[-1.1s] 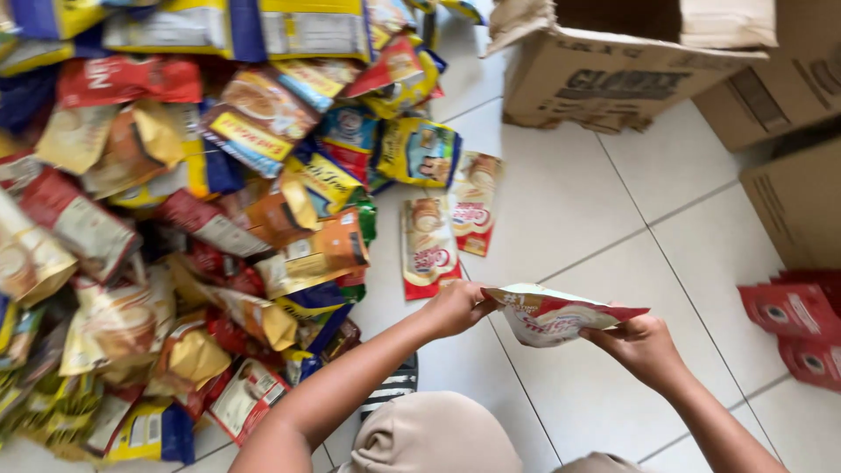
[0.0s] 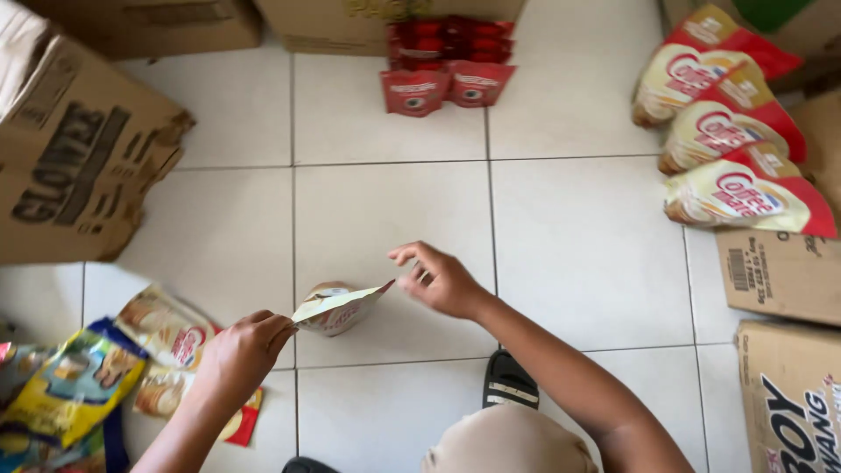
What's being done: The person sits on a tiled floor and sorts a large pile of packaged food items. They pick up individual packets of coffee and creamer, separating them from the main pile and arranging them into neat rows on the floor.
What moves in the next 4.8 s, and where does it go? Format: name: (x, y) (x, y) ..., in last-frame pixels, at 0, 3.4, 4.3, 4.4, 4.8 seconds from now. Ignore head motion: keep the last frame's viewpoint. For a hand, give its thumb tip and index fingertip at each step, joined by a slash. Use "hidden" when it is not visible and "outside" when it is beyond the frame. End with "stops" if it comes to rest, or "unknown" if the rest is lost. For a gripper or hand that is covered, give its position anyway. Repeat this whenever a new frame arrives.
left hand: (292, 331)/(287, 330) outside/(193, 459) outside outside outside
right hand: (404, 282)/(401, 263) (498, 283)/(471, 271) outside outside outside

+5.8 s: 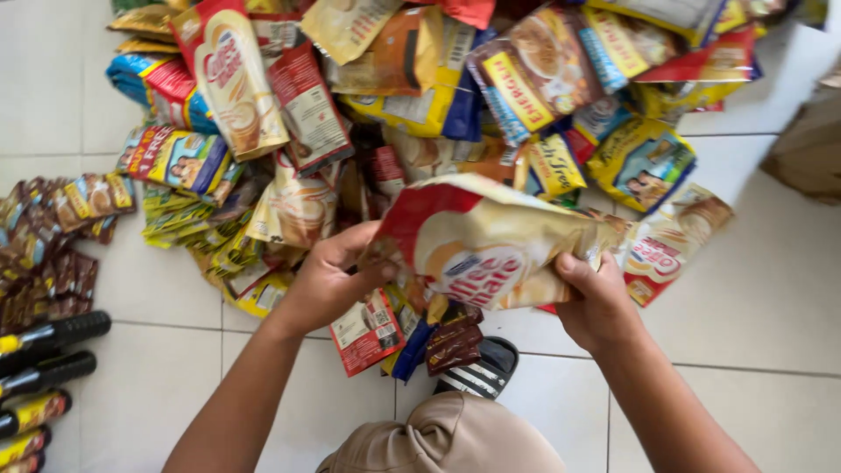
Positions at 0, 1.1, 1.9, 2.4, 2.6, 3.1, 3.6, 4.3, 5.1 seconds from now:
large Coffee-mate pouch: (486, 247) outside outside outside outside stops
red Nescafe Classic packet: (365, 331) (365, 331) (365, 331) (365, 331) (365, 331) (365, 331) (365, 331) (343, 313) (362, 302)
left hand: (393, 274)/(401, 231) outside outside outside outside outside (582, 379)/(573, 336) (318, 313)/(292, 301) (361, 326)/(361, 315)
right hand: (562, 259)/(551, 225) outside outside outside outside outside outside (373, 352)/(359, 315) (359, 336)/(350, 291)

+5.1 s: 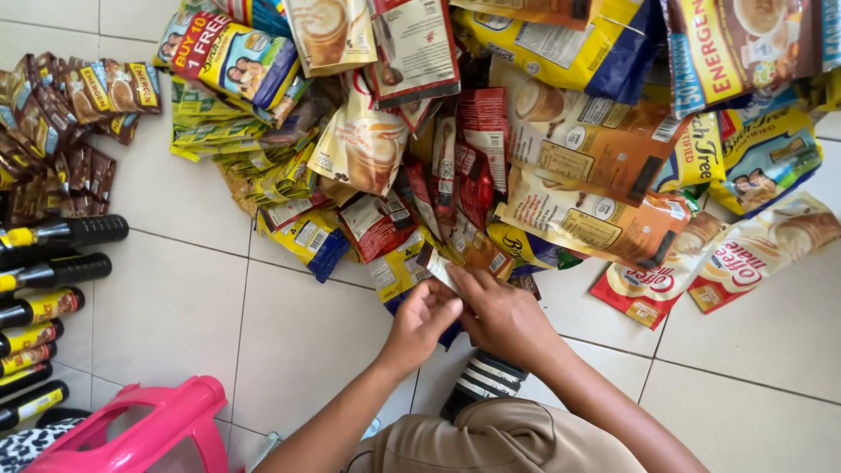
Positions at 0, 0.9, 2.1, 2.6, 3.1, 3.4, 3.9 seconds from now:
red Nescafe Classic packet: (438, 269) (491, 291) (778, 459) outside outside outside outside
red Nescafe Classic packet: (377, 223) (407, 254) (769, 436) outside outside outside outside
left hand: (449, 303)/(447, 289) (408, 283)/(395, 270) (749, 378)/(755, 347) outside outside outside outside
right hand: (458, 319)/(452, 268) (519, 293)/(508, 281) (824, 472)/(799, 424) outside outside outside outside

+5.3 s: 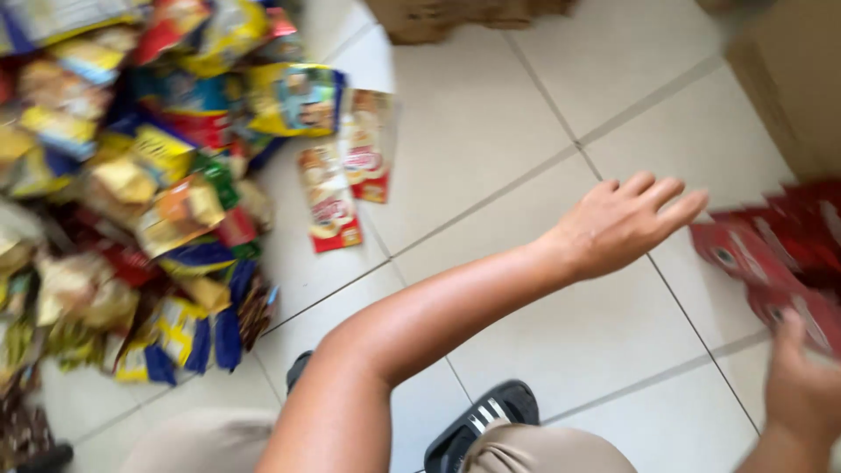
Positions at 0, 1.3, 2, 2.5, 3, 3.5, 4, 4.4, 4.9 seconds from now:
red Nescafe Classic packet: hidden (40, 295) (73, 366) (124, 371) (103, 366) (121, 325) (347, 313) (534, 312) (639, 272)
red Nescafe Classic packet: hidden (18, 306) (38, 354) (99, 344) (97, 355) (203, 304) (459, 320) (627, 340) (691, 319)
left hand: (658, 225)/(696, 196) (44, 292)/(32, 289) (79, 375)/(72, 363) (94, 369)/(113, 363) (77, 365)/(91, 360) (119, 329)/(125, 321) (336, 316)/(332, 309) (501, 291)/(506, 295) (623, 252)/(627, 254)
right hand: (782, 328)/(823, 327) (28, 315)/(7, 286) (74, 388)/(46, 383) (128, 362)/(102, 351) (106, 338)/(86, 332) (224, 315)/(224, 313) (490, 346)/(487, 340) (659, 365)/(662, 363) (720, 340)/(726, 346)

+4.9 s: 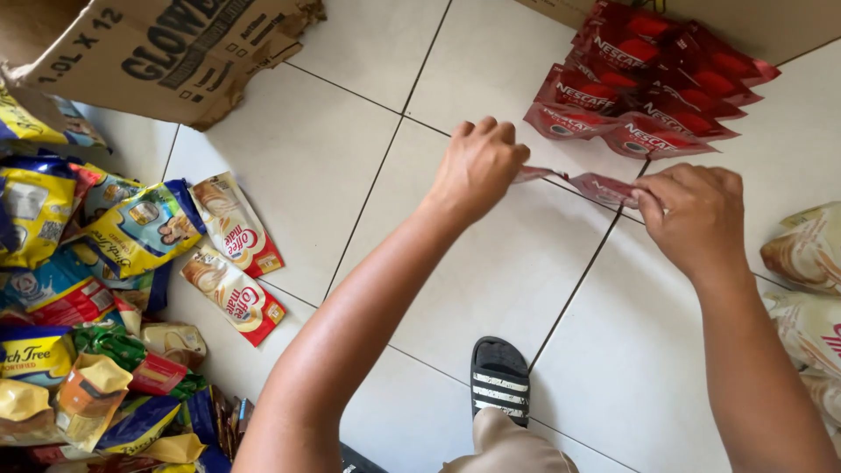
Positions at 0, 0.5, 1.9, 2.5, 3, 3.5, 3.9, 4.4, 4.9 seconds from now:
red Nescafe Classic packet: (532, 173) (579, 150) (545, 137) stops
red Nescafe Classic packet: (605, 189) (637, 161) (622, 148) stops
large Coffee-mate pouch: outside outside outside outside outside outside outside outside (179, 424)
left hand: (513, 164)/(518, 164) (557, 137)/(562, 141) (419, 222)/(416, 205) outside/(161, 453) outside outside outside outside (97, 469)/(123, 444)
right hand: (635, 193)/(642, 195) (682, 174)/(681, 172) (583, 202)/(587, 186) outside/(159, 472) outside outside outside outside outside/(179, 471)

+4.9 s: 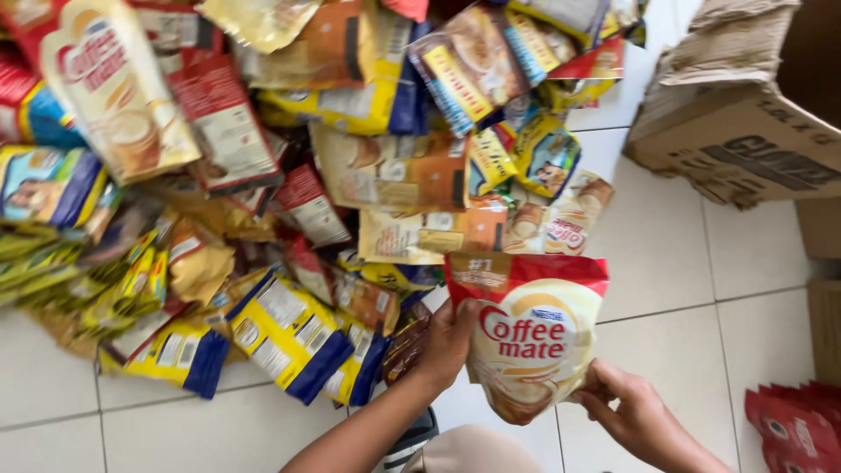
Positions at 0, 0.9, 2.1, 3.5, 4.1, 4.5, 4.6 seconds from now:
large Coffee-mate pouch: (526, 335) (672, 423) outside outside outside outside outside
left hand: (472, 304)/(486, 305) (696, 410)/(724, 391) (773, 458)/(769, 452) outside outside outside outside
right hand: (579, 398)/(578, 388) (670, 453)/(674, 448) outside outside outside outside outside

